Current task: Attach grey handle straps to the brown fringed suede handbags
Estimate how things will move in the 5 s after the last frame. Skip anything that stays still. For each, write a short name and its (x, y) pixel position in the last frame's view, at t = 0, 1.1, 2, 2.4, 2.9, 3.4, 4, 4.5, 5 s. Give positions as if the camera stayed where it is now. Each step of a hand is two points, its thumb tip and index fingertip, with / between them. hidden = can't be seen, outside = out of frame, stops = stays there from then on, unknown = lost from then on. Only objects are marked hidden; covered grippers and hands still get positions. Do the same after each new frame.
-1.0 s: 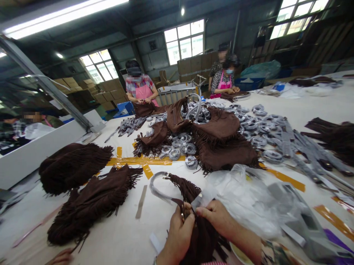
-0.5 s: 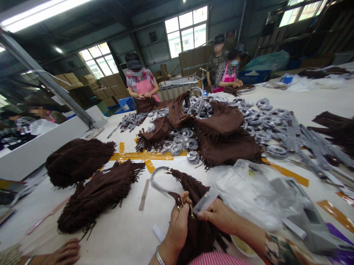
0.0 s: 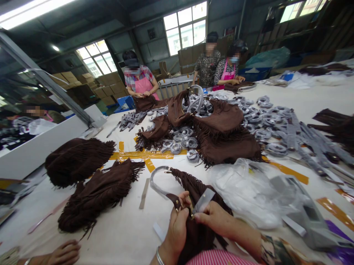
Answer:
left hand: (186, 208)/(187, 195) (192, 211)/(195, 211) (198, 213)/(200, 214) (200, 215)/(203, 215) (193, 210)/(195, 206) (194, 217)/(197, 219) (198, 213)/(198, 217) (196, 213)/(197, 213) (197, 215)/(199, 216)
right hand: (196, 219)/(200, 224) (197, 211)/(196, 213) (205, 210)/(202, 211) (200, 207)/(201, 211) (198, 213)/(202, 220) (197, 208)/(204, 218) (203, 201)/(209, 218) (199, 207)/(200, 214) (198, 207)/(198, 212)

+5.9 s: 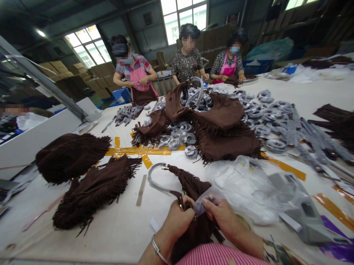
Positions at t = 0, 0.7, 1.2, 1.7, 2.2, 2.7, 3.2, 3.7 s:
translucent plastic wrapping strip: (206, 201) (202, 196) (202, 196) (200, 195) (197, 205) (199, 211) (201, 211) (203, 212)
left hand: (194, 210)/(196, 210) (192, 205)/(192, 209) (192, 205)/(194, 204) (193, 201)/(192, 207) (195, 206)/(198, 209) (197, 217)/(197, 214) (197, 216)/(199, 215) (194, 212)/(198, 213)
right hand: (202, 199)/(206, 210) (197, 210)/(198, 216) (193, 212)/(198, 221) (205, 213)/(198, 211) (201, 211)/(197, 214) (202, 214)/(200, 213) (203, 213)/(203, 216) (203, 215)/(200, 218)

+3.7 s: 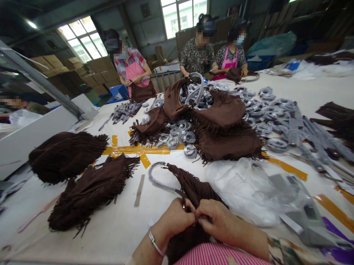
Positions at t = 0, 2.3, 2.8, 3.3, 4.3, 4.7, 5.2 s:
translucent plastic wrapping strip: (202, 217) hidden hidden hidden (204, 211) (201, 212) (206, 228)
right hand: (203, 219)/(200, 223) (308, 207)/(297, 202) unknown

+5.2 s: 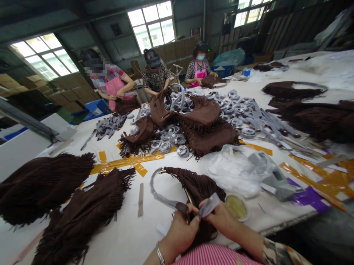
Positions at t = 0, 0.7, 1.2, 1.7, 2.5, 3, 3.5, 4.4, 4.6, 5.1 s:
brown fringed suede handbag with grey handle: (200, 205) (202, 204) (201, 202) (200, 200) (200, 199) (200, 200) (201, 199) (198, 199) (197, 201) (197, 203)
translucent plastic wrapping strip: (209, 205) (215, 208) (213, 209) (211, 205) (210, 205) (210, 201) (207, 196) (202, 193) (202, 195) (200, 196)
left hand: (197, 218)/(200, 216) (199, 218)/(200, 215) (196, 207)/(198, 212) (196, 207)/(198, 205) (195, 205)/(197, 209) (193, 203)/(195, 206) (194, 212)/(198, 211) (188, 204)/(189, 200) (192, 207)/(192, 206) (192, 214)/(196, 210)
right hand: (202, 214)/(200, 213) (203, 210)/(206, 222) (201, 207)/(204, 222) (201, 204)/(205, 220) (199, 204)/(204, 219) (200, 199)/(202, 216) (200, 200)/(204, 213) (194, 196)/(199, 209) (194, 198)/(201, 212) (193, 202)/(196, 213)

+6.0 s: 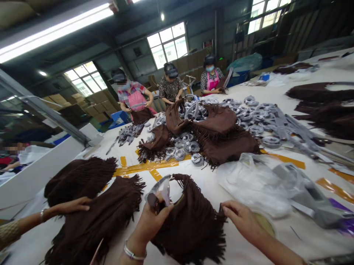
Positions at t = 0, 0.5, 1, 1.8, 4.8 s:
brown fringed suede handbag with grey handle: (191, 228) (161, 202) (174, 204) (189, 218) hidden
left hand: (170, 203)/(170, 199) (191, 220)/(190, 214) (163, 186)/(161, 186) (171, 209)/(175, 209) unknown
right hand: (223, 208)/(222, 213) (206, 234)/(204, 233) (203, 210)/(203, 215) (185, 199)/(184, 194) (268, 171)/(266, 179)

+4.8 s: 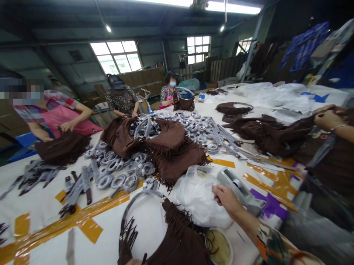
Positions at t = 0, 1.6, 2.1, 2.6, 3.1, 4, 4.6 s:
translucent plastic wrapping strip: hidden hidden hidden (189, 229) (140, 264) (139, 255) (144, 251)
right hand: (213, 186)/(214, 194) (205, 199)/(205, 202) (215, 193)/(217, 199) (190, 235)/(193, 238) outside (143, 247)/(149, 252) (225, 262)/(214, 242)

